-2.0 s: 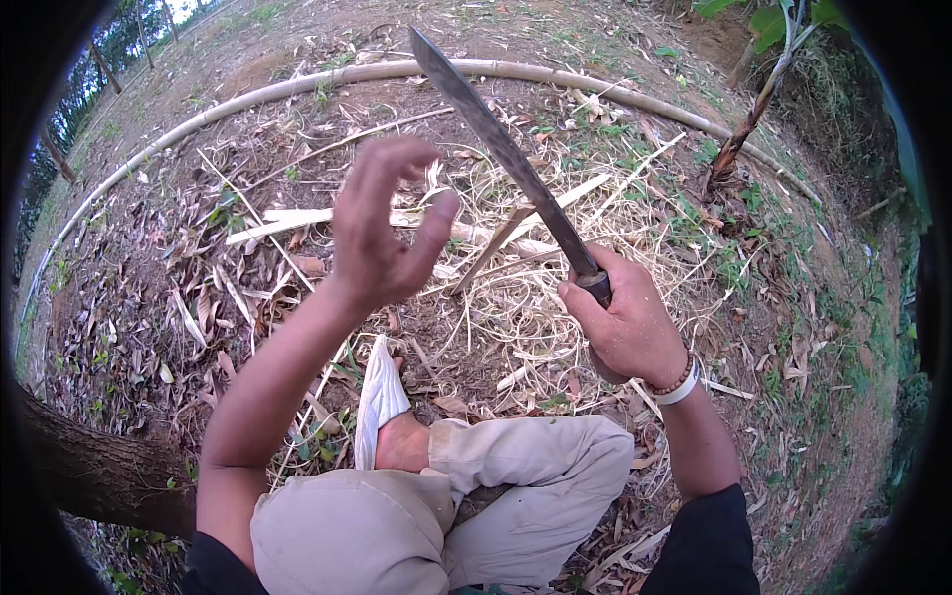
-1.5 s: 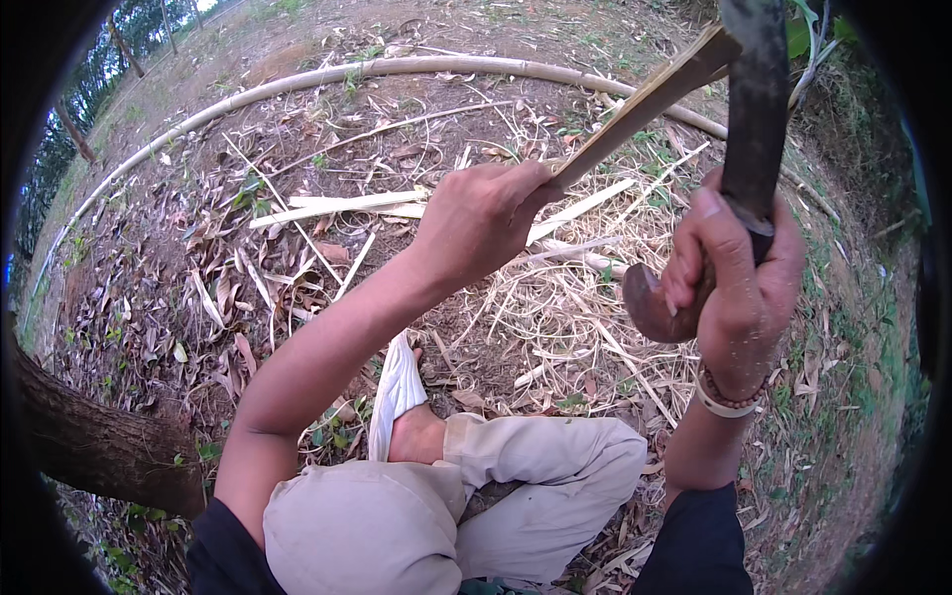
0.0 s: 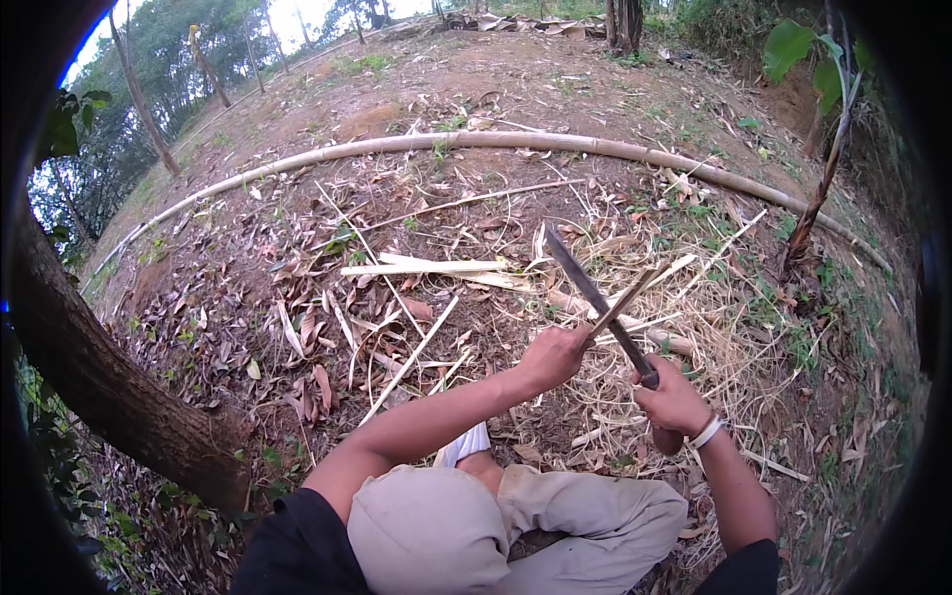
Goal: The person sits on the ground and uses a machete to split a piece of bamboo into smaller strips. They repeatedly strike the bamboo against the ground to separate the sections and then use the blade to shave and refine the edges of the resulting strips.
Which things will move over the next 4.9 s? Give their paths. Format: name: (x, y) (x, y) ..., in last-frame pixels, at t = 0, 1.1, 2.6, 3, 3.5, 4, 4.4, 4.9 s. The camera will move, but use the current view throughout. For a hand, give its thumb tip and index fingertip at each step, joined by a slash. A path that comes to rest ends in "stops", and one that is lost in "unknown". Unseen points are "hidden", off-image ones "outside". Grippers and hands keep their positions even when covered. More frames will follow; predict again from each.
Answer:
machete with dark blade and wooden handle: (602, 308) (559, 389) (584, 377) (618, 355) (529, 389) (491, 422) (513, 413) (678, 323)
flat bamboo strip: (613, 312) (500, 287) (528, 376) (547, 341) (528, 378) (539, 374) (551, 355) (514, 343)
thin bamboo strip: hidden (505, 259) (505, 290) stops
left hand: (588, 345)/(579, 345) (518, 317)/(514, 318) (484, 398)/(465, 371) (503, 392)/(507, 389) (507, 413)/(517, 414) (512, 434)/(499, 413) (504, 419)/(504, 434) (464, 409)/(471, 424)
right hand: (638, 393)/(638, 379) (579, 431)/(585, 427) (589, 423)/(592, 429) (614, 404)/(620, 410) (557, 418)/(573, 427) (535, 438)/(554, 438) (560, 424)/(582, 420) (679, 371)/(664, 399)

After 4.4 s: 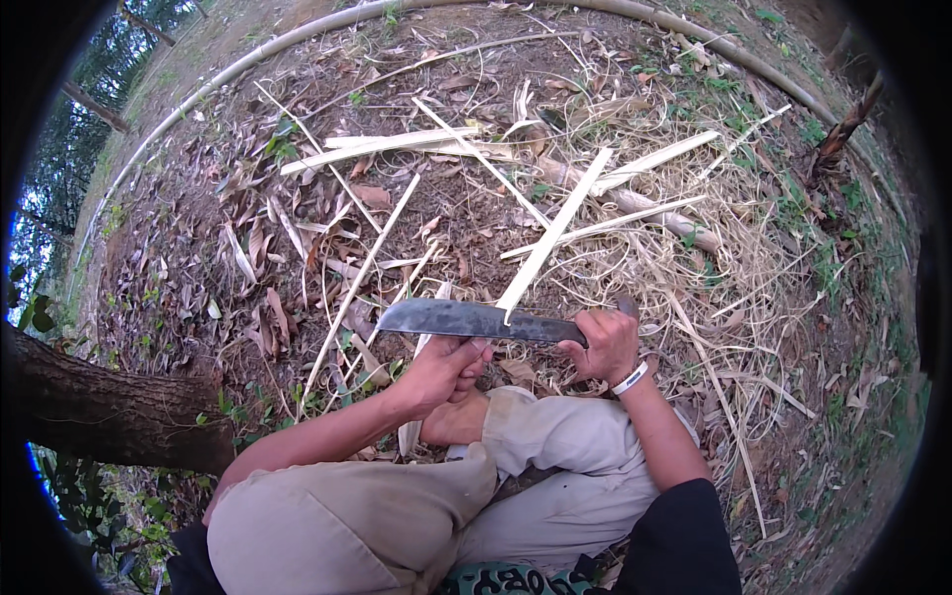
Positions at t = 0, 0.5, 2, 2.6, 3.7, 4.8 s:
machete with dark blade and wooden handle: (498, 323) (710, 216) (718, 231) (488, 289) (442, 291) (444, 327)
flat bamboo strip: (544, 250) (492, 235) (507, 206) (554, 211) (544, 205) (557, 219)
left hand: (484, 340)/(484, 359) (430, 329)/(441, 348) (466, 306)/(478, 321) (491, 325)/(484, 325) (465, 327)/(459, 342) (466, 329)/(468, 347)
right hand: (558, 340)/(586, 330) (709, 278)/(687, 308) (722, 273)/(706, 289) (537, 324)/(572, 316) (508, 320)/(551, 307) (518, 349)/(562, 333)

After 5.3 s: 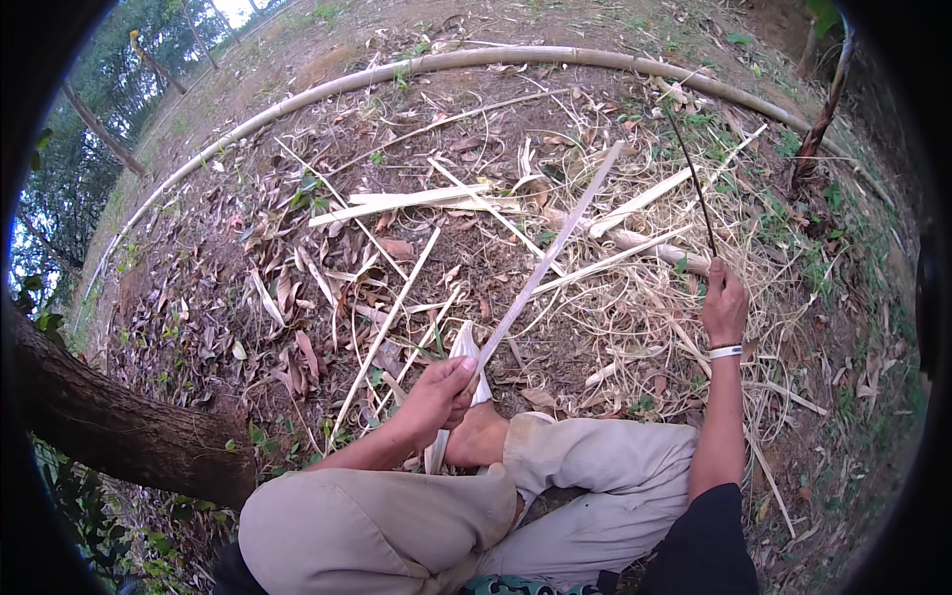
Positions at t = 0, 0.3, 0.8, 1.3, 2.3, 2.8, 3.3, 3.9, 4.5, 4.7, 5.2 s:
machete with dark blade and wooden handle: (699, 201) (478, 332) (641, 235) (515, 275) (710, 211) (503, 318) (736, 224) (508, 301) (585, 241) (480, 346) (538, 325)
flat bamboo strip: (541, 271) (561, 242) (540, 314) (552, 237) (511, 255) (556, 268) (542, 317) (553, 267) (536, 279) (548, 265) (563, 297)
left hand: (471, 361)/(466, 388) (498, 337)/(495, 366) (478, 377)/(468, 410) (500, 328)/(501, 352) (474, 326)/(477, 347) (500, 347)/(495, 374) (460, 394)/(454, 420) (498, 356)/(499, 369) (500, 347)/(503, 372) (512, 355)/(514, 375) (514, 378)/(502, 398)
right hand: (710, 263)/(706, 273) (548, 362)/(585, 359) (669, 277)/(680, 301) (579, 332)/(600, 342) (709, 280)/(691, 306) (555, 349)/(584, 345) (732, 269)/(729, 297) (558, 341)/(588, 343) (630, 304)/(638, 320) (542, 375)/(576, 373) (589, 344)/(620, 333)

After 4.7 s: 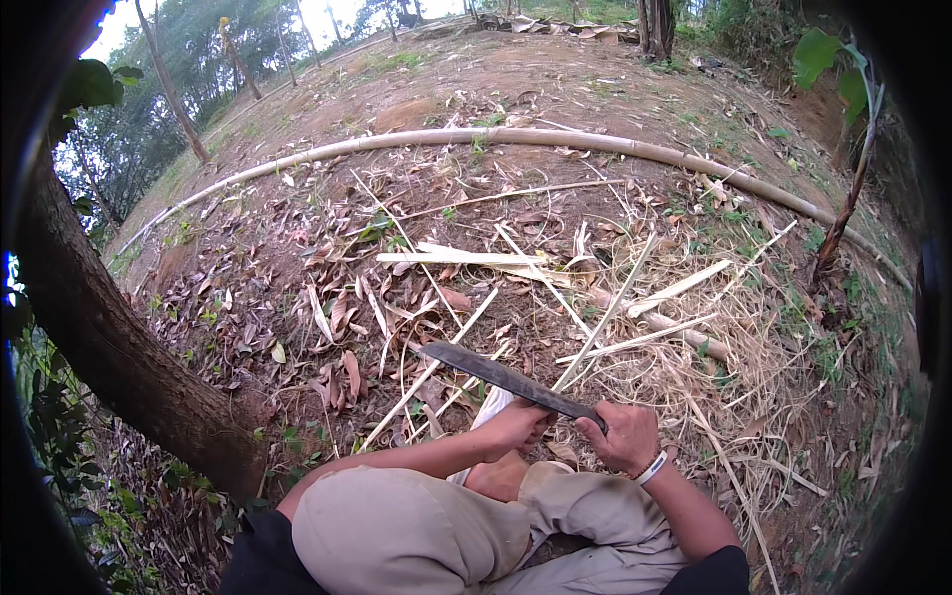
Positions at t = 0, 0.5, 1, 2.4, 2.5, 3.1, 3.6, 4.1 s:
machete with dark blade and wooden handle: (528, 390) (578, 382) (737, 322) (678, 359) (727, 338) (636, 333) (658, 317) (541, 391)
flat bamboo strip: (597, 330) (605, 358) (572, 343) (503, 380) (478, 356) (569, 378) (563, 302) (614, 323)
left hand: (554, 402)/(552, 420) (553, 421)/(538, 439) (501, 409)/(506, 427) (406, 445)/(394, 452) (388, 430)/(388, 443) (484, 444)/(472, 453) (516, 371)/(525, 382) (551, 393)/(556, 406)
right hand: (578, 421)/(605, 426) (619, 403)/(646, 399) (741, 366)/(732, 385) (700, 385)/(711, 404) (731, 377)/(730, 396) (663, 372)/(675, 387) (678, 371)/(671, 384) (594, 411)/(615, 408)

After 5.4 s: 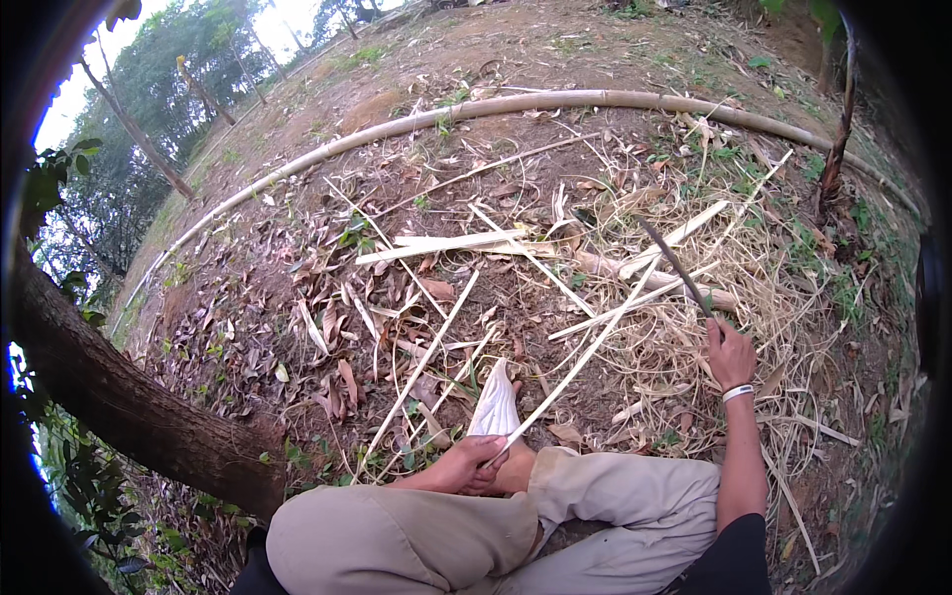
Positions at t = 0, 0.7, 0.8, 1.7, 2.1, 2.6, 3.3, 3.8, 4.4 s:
machete with dark blade and wooden handle: (681, 274) (512, 398) (520, 397) (547, 353) (541, 387) (689, 282) (530, 384) (665, 285) (692, 309)
flat bamboo strip: (580, 364) (593, 311) (592, 308) (584, 292) (600, 304) (578, 372) (600, 300) (595, 357) (576, 278)
left hand: (500, 439)/(494, 464) (535, 384)/(538, 407) (535, 389)/(537, 411) (540, 365)/(545, 378) (535, 393)/(535, 410) (483, 445)/(475, 463) (546, 384)/(545, 389) (520, 431)/(515, 448) (528, 355)/(538, 364)
right hand: (710, 320)/(720, 340) (570, 414)/(602, 407) (575, 414)/(607, 405) (598, 384)/(622, 389) (591, 405)/(622, 393) (714, 325)/(723, 339) (582, 402)/(613, 393) (696, 331)/(710, 345) (694, 328)/(690, 348)

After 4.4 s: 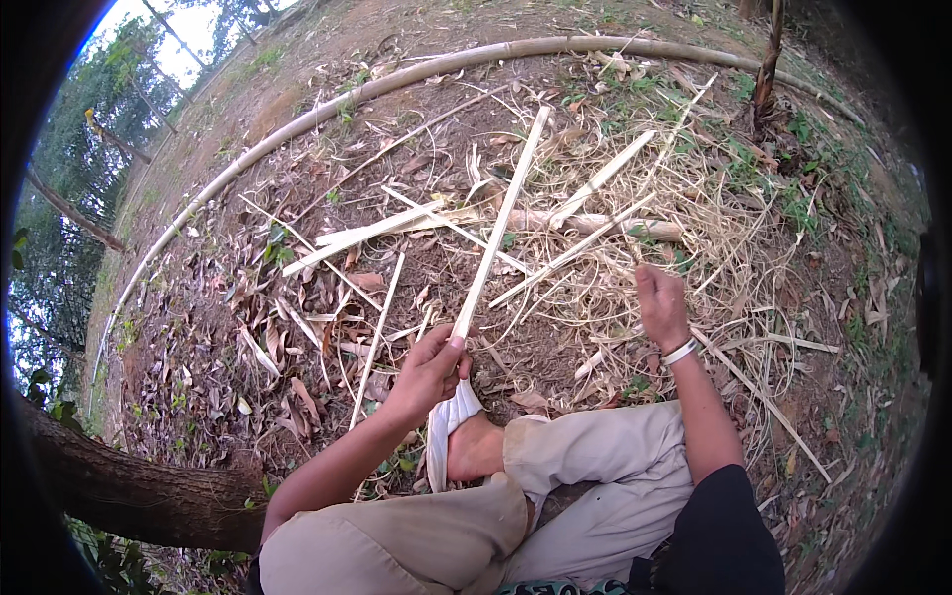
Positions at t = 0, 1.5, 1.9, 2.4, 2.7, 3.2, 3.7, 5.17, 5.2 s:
machete with dark blade and wooden handle: (631, 247) (468, 336) (595, 201) (667, 183) (471, 325) (469, 350) (647, 191) (581, 237) (567, 245)
flat bamboo strip: (494, 242) (531, 265) (538, 317) (478, 267) (498, 259) (543, 248) (534, 306) (438, 266) (427, 264)
left hand: (461, 337)/(474, 342) (503, 352)/(503, 370) (495, 404)/(489, 413) (445, 344)/(471, 357) (481, 336)/(491, 347) (499, 356)/(505, 371) (464, 416)/(458, 438) (485, 340)/(501, 333) (484, 338)/(499, 330)
right hand: (637, 268)/(637, 287) (527, 358)/(559, 352) (636, 254)/(652, 266) (688, 243)/(676, 263) (536, 348)/(563, 343) (540, 363)/(564, 350) (670, 237)/(673, 256) (574, 323)/(578, 328) (564, 337)/(569, 337)

